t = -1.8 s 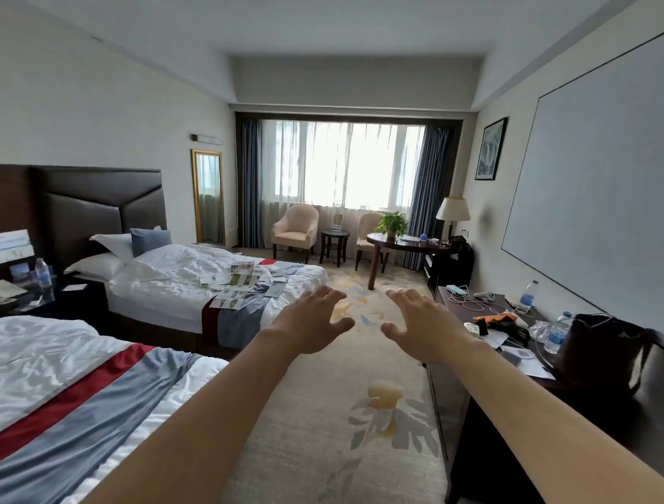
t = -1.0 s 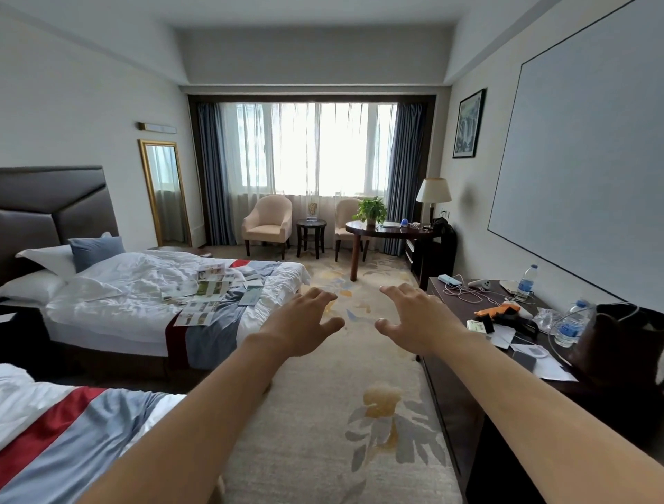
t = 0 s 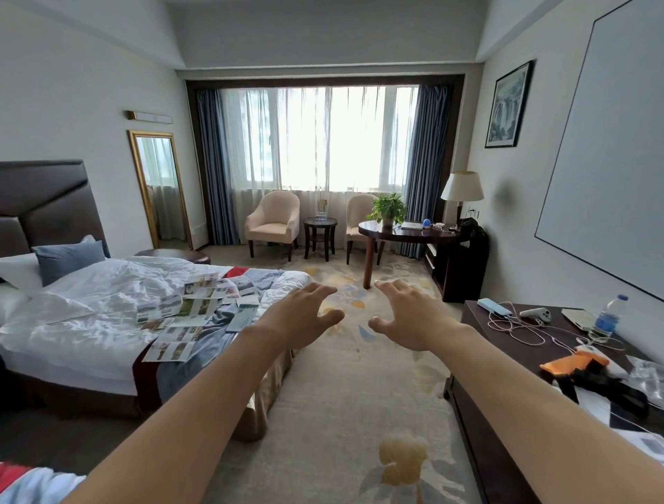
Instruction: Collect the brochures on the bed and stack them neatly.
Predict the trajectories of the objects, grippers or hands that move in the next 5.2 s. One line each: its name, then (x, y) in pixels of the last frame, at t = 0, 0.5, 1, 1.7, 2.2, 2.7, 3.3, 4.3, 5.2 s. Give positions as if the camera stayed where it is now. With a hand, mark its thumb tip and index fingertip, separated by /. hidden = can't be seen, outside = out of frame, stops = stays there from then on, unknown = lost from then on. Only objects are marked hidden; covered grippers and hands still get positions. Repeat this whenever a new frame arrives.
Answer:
left hand: (342, 310)/(337, 285) (329, 265)/(327, 249) (332, 232)/(329, 222) (326, 209)/(325, 201) (326, 206)/(325, 200) (310, 203)/(308, 199) (262, 205)/(256, 202) (222, 280)/(212, 284) (222, 306)/(213, 310)
right hand: (366, 317)/(374, 277) (344, 269)/(352, 245) (346, 238)/(351, 221) (339, 215)/(342, 203) (336, 211)/(337, 201) (318, 206)/(317, 197) (265, 211)/(261, 205) (233, 286)/(223, 286) (234, 307)/(233, 309)

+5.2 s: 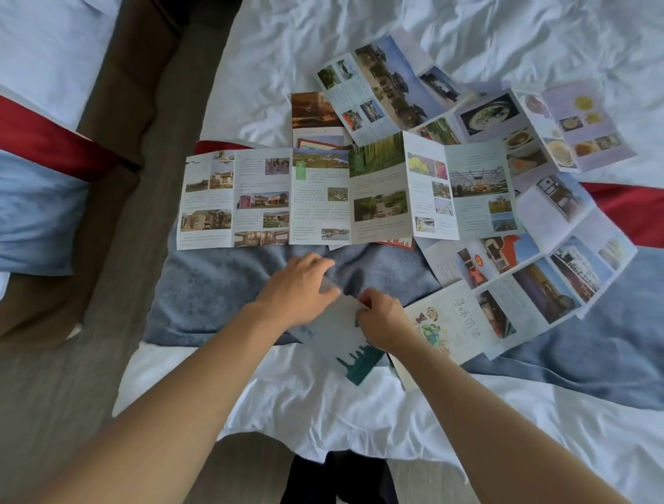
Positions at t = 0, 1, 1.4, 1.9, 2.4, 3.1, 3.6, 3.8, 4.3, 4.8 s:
white and teal brochure: (340, 335) (359, 286) (360, 300) (345, 296) (343, 284) (334, 288) (343, 292) (339, 293) (355, 309) (353, 320)
beige illustrated brochure: (438, 330) (438, 330) (434, 334) (439, 324) (418, 310) (411, 311) (395, 318) (385, 320) (384, 327) (378, 328)
left hand: (338, 285)/(332, 255) (394, 302)/(338, 246) (386, 316)/(345, 253) (368, 309)/(325, 251) (370, 302)/(325, 237) (367, 303)/(323, 243) (374, 309)/(336, 246) (368, 312)/(338, 249) (392, 325)/(357, 263) (395, 331)/(352, 280)
right hand: (366, 314)/(361, 312) (383, 319)/(382, 306) (447, 350)/(471, 356) (463, 352)/(466, 337) (440, 335)/(440, 315) (432, 335)/(432, 317) (421, 339)/(420, 320) (414, 339)/(411, 317) (402, 337)/(399, 318) (402, 344)/(379, 332)

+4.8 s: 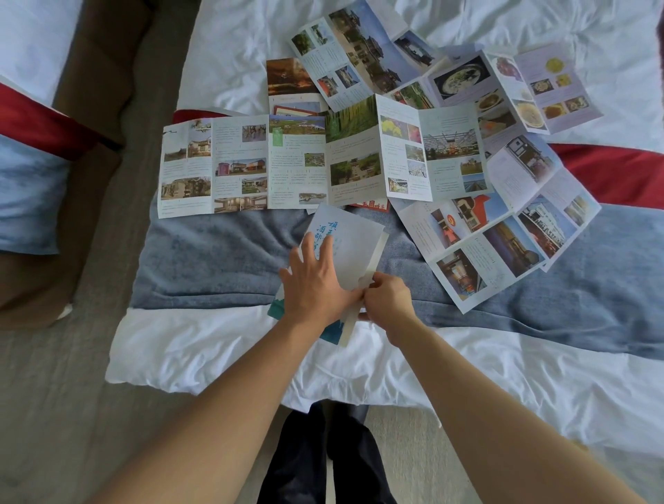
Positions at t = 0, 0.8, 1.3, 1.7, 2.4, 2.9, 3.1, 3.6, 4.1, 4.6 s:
white and teal brochure: (327, 273) (215, 293) (221, 294) stops
beige illustrated brochure: (353, 283) (246, 291) (251, 289) (257, 302) stops
fold-out brochure with blossom cover: (326, 157) (326, 157) (326, 157) (326, 157) (326, 157) (326, 157) (328, 163) (325, 159) (344, 164) (346, 153)
left hand: (366, 282)/(326, 237) (251, 295)/(207, 268) (238, 324)/(221, 275) (239, 335)/(217, 279) (239, 244)/(230, 229) (235, 208)/(218, 192) (220, 197)/(181, 176) (192, 163)/(164, 159) (231, 159)/(225, 162) (230, 155)/(226, 156)
right hand: (375, 296)/(354, 287) (254, 320)/(241, 270) (233, 327)/(230, 273) (237, 321)/(224, 257) (265, 240)/(267, 211) (264, 211)/(264, 181) (257, 202)/(259, 176) (254, 186)/(265, 163) (292, 164)/(302, 148) (303, 162)/(324, 141)

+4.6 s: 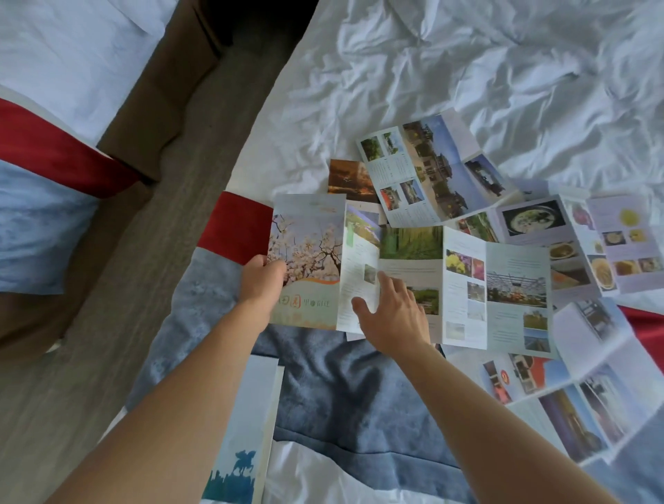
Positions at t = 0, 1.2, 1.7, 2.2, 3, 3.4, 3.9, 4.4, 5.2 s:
fold-out brochure with blossom cover: (399, 279) (453, 290) (480, 291) (518, 308) (516, 301) (486, 306) (360, 342) (250, 405) (235, 424)
left hand: (277, 272)/(273, 273) (383, 286)/(380, 267) (445, 290)/(432, 267) (507, 305)/(496, 290) (506, 300)/(497, 277) (464, 313)/(472, 288) (327, 355)/(336, 328) (218, 418)/(223, 391) (225, 444)/(231, 394)
right hand: (356, 296)/(380, 269) (461, 304)/(469, 292) (519, 302)/(526, 295) (562, 325)/(584, 303) (540, 325)/(552, 289) (509, 337)/(509, 296) (377, 374)/(369, 326) (263, 435)/(253, 388) (235, 459)/(247, 393)

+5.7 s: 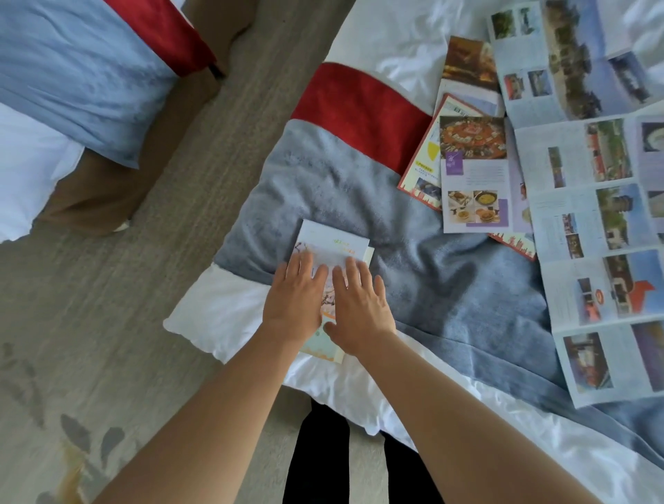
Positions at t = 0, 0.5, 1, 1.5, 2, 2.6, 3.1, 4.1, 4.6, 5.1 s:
pale green fold-out brochure with temple photos: (586, 208) (586, 208) (586, 208) (586, 208) (586, 208) (613, 199) (612, 184) (587, 172) (577, 160) (556, 162)
left hand: (321, 302)/(323, 265) (443, 269)/(439, 226) (557, 282)/(557, 247) (548, 323)/(562, 300) (564, 364)/(605, 333) (604, 359)/(607, 354) (582, 289)/(591, 300) (601, 294)/(599, 282) (589, 219)/(589, 212) (573, 224)/(555, 198)
right hand: (327, 319)/(341, 263) (456, 291)/(486, 234) (595, 308)/(632, 257) (595, 355)/(625, 318) (617, 358)/(629, 331) outside outside (637, 289)/outside (656, 243)/outside (627, 234)/(661, 220)

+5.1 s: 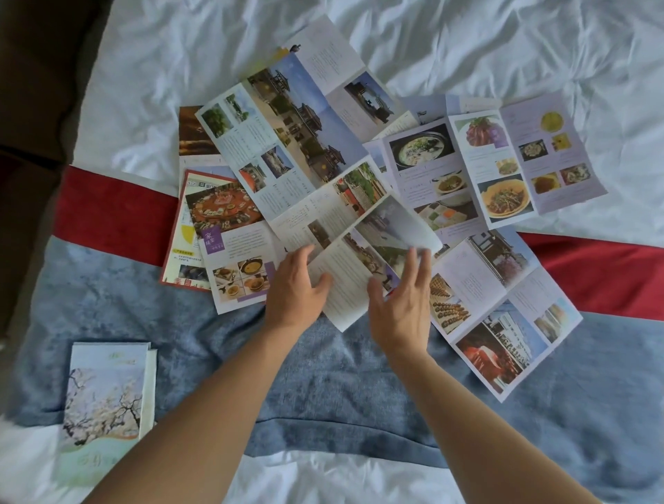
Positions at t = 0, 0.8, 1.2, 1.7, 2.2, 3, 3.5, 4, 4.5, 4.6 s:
pale green fold-out brochure with temple photos: (322, 203) (339, 187) (329, 208) (318, 224) (313, 222) (314, 231) (320, 227) (320, 267) (312, 266) (312, 264)
left hand: (330, 274)/(314, 248) (402, 297)/(406, 288) (395, 293)/(367, 254) (401, 300)/(371, 259) (396, 296)/(362, 250) (396, 317)/(372, 274) (405, 272)/(392, 222) (426, 235)/(437, 228) (411, 230)/(410, 228) (416, 231)/(415, 228)
right hand: (372, 275)/(407, 248) (432, 299)/(431, 289) (420, 316)/(427, 308) (425, 310)/(421, 298) (423, 308)/(414, 295) (462, 340)/(473, 299) (480, 348)/(485, 307) (514, 350)/(520, 299) (467, 301)/(520, 254) (444, 295)/(501, 247)

